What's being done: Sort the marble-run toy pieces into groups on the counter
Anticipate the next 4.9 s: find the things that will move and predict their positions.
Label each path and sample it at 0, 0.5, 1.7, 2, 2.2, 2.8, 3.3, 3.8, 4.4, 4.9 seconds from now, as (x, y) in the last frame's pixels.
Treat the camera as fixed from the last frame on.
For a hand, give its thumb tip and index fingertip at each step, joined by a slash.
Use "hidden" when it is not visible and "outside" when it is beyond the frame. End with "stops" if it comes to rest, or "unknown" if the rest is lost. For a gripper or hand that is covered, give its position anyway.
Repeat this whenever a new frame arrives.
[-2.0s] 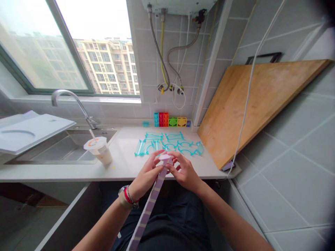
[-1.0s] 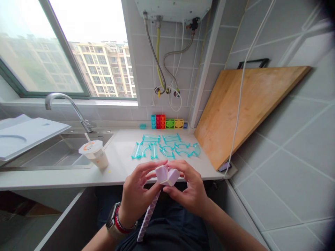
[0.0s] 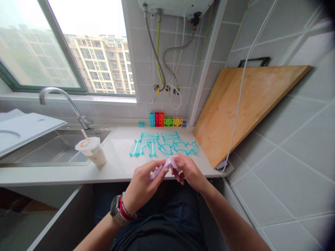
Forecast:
purple and white snake puzzle: (164, 167) (163, 168) (166, 167) (165, 167) (165, 168) (159, 169) (155, 185) (153, 186) (159, 170) (162, 168)
left hand: (167, 171)/(169, 165) (162, 164)/(162, 175) (166, 172)/(164, 174) (165, 170)/(164, 173) (167, 173)/(164, 175) (164, 171)/(164, 168) (164, 172)/(164, 164) (163, 169)/(163, 161) (164, 170)/(165, 169) (164, 170)/(165, 168)
right hand: (175, 159)/(171, 167) (164, 172)/(164, 165) (176, 169)/(169, 159) (172, 166)/(168, 159) (170, 167)/(168, 162) (167, 164)/(168, 162) (168, 162)/(169, 159) (172, 162)/(168, 159) (173, 160)/(171, 164) (173, 160)/(171, 164)

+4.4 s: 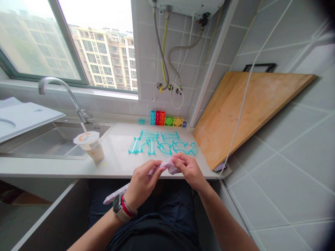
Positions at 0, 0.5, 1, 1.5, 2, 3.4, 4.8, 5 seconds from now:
purple and white snake puzzle: (159, 168) (162, 166) (162, 166) (162, 168) (161, 167) (168, 165) (167, 173) (168, 175)
left hand: (164, 168)/(165, 168) (164, 168)/(165, 167) (163, 167)/(164, 167) (163, 170)/(163, 170) (162, 169)/(163, 167) (168, 167)/(164, 174) (167, 178)/(170, 166) (167, 181)/(170, 170)
right hand: (174, 159)/(171, 163) (173, 159)/(172, 163) (171, 158)/(170, 163) (170, 160)/(170, 166) (170, 158)/(165, 164) (170, 167)/(166, 161) (175, 176)/(183, 155) (176, 180)/(182, 157)

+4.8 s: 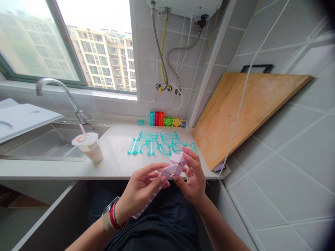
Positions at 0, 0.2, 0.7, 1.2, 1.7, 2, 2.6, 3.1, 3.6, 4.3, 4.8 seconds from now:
purple and white snake puzzle: (166, 174) (167, 176) (169, 170) (168, 173) (169, 174) (175, 182) (170, 179) (167, 174) (163, 175) (165, 167) (156, 168)
left hand: (166, 179)/(169, 167) (166, 182)/(170, 172) (163, 179)/(170, 170) (162, 183)/(163, 173) (162, 187)/(164, 178) (166, 189)/(170, 180) (160, 182)/(167, 175) (159, 179)/(166, 173) (161, 181)/(165, 178) (162, 172)/(165, 170) (157, 171)/(159, 169)
right hand: (174, 177)/(182, 156) (175, 181)/(181, 158) (177, 178)/(175, 158) (174, 186)/(176, 159) (181, 184)/(177, 160) (191, 195)/(189, 166) (180, 193)/(175, 177) (179, 184)/(175, 173) (180, 180)/(173, 171) (175, 165)/(168, 162) (171, 164)/(165, 163)

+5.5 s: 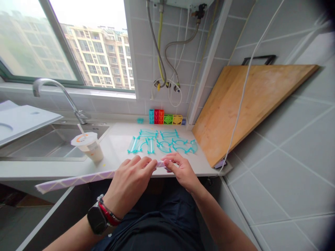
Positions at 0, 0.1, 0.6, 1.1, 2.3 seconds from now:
purple and white snake puzzle: (115, 174) (114, 176) (160, 165) (158, 182) (171, 186)
left hand: (153, 170)/(155, 168) (153, 169)/(154, 166) (158, 174)/(158, 169) (163, 165)/(162, 156) (157, 160)/(159, 149)
right hand: (165, 162)/(162, 160) (166, 164)/(164, 156) (172, 170)/(171, 152) (171, 158)/(170, 143) (158, 165)/(158, 174)

